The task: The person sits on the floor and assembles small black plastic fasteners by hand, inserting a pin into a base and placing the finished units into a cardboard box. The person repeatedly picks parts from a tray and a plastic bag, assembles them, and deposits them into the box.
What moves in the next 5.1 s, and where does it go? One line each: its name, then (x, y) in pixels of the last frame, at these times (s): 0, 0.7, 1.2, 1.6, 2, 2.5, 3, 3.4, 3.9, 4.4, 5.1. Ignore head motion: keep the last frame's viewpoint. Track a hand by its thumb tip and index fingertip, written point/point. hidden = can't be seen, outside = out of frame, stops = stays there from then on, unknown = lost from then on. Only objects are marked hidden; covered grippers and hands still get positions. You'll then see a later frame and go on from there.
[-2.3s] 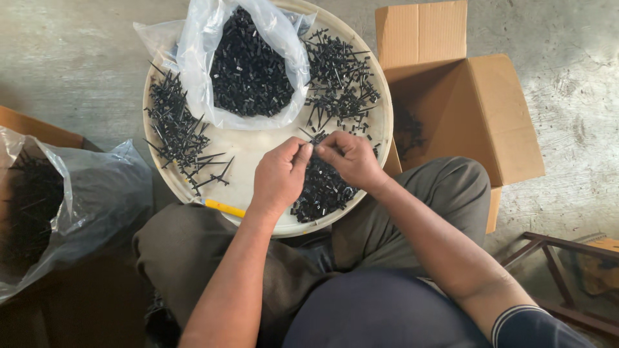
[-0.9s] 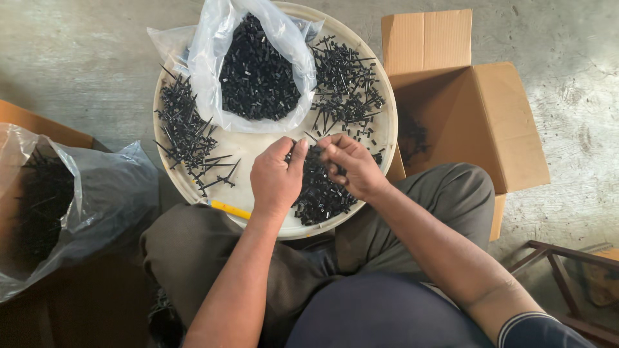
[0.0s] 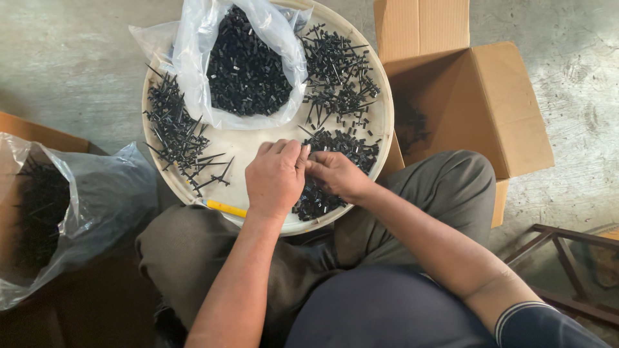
bunch of black plastic pins: hidden (271, 159) (270, 149) (283, 153) (311, 146) (311, 149) (312, 151) (282, 147) (285, 152) (312, 145) (273, 160)
left hand: (307, 148)/(297, 154) (263, 128)/(263, 138) (285, 144)/(285, 140) (301, 145)/(298, 155) (306, 148)/(304, 148) (318, 161)/(312, 161) (309, 153)/(304, 155) (296, 141)/(293, 164) (303, 139)/(294, 155) (315, 148)/(305, 154) (266, 133)/(268, 156)
right hand: (305, 161)/(307, 172) (353, 132)/(346, 131) (312, 138)/(319, 137) (314, 159)/(320, 153) (326, 142)/(321, 140) (320, 136)/(321, 150) (310, 154)/(317, 163) (310, 161)/(319, 159) (332, 143)/(326, 146) (324, 138)/(327, 148) (305, 179)/(311, 176)

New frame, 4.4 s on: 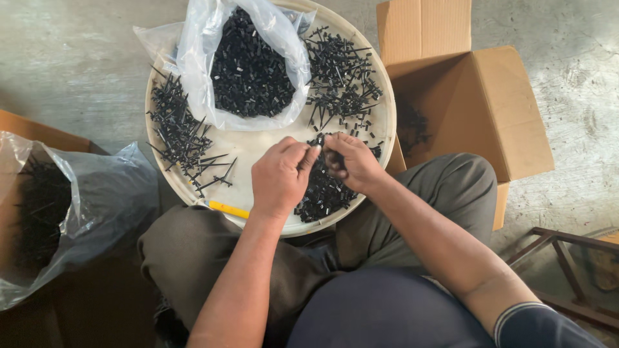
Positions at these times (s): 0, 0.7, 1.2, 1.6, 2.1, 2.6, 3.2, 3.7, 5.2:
bunch of black plastic pins: (316, 143) (277, 158) (263, 162) (257, 175) hidden hidden hidden hidden hidden
black plastic fastener pin: hidden hidden hidden hidden hidden hidden (309, 170) (306, 155) hidden
left hand: (318, 146)/(309, 152) (270, 131)/(272, 154) (258, 134)/(258, 148) (254, 151)/(259, 154) (202, 157)/(183, 153) (228, 164)/(175, 136) (310, 180)/(305, 173) (303, 170)/(298, 166) unknown
right hand: (329, 136)/(331, 147) (309, 177)/(315, 174) (334, 178)/(334, 171) (316, 146)/(304, 141) (322, 162)/(323, 152) (316, 163)/(318, 157) (313, 167)/(310, 161) (314, 159)/(312, 149) (300, 161)/(293, 163)

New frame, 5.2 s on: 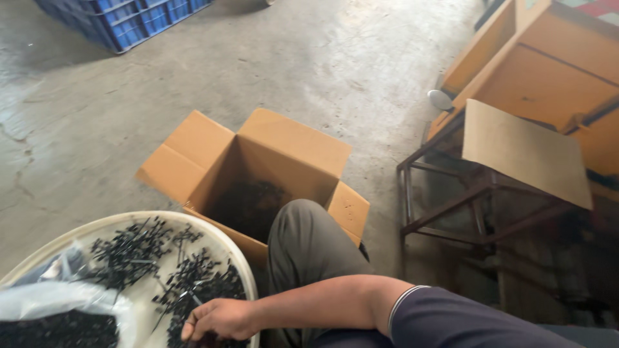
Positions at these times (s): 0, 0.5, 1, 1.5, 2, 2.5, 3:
black plastic fastener pin: hidden hidden (187, 321) (170, 336) (196, 318) outside outside
right hand: (186, 336)/(186, 340) (203, 342)/(205, 336) (206, 301)/(202, 304) (203, 284)/(208, 290) (200, 321)/(213, 326) (197, 282)/(199, 283) (209, 310)/(214, 299)

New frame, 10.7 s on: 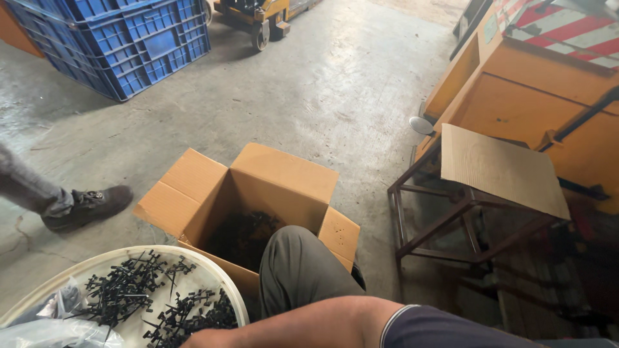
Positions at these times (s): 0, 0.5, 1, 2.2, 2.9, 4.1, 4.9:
black plastic fastener pin: hidden hidden hidden outside outside (219, 307) outside
right hand: outside (206, 340)/(203, 337) outside/(191, 342) (216, 306)/(210, 300) (225, 297)/(227, 289) (226, 281)/(225, 287) (232, 297)/(234, 296)

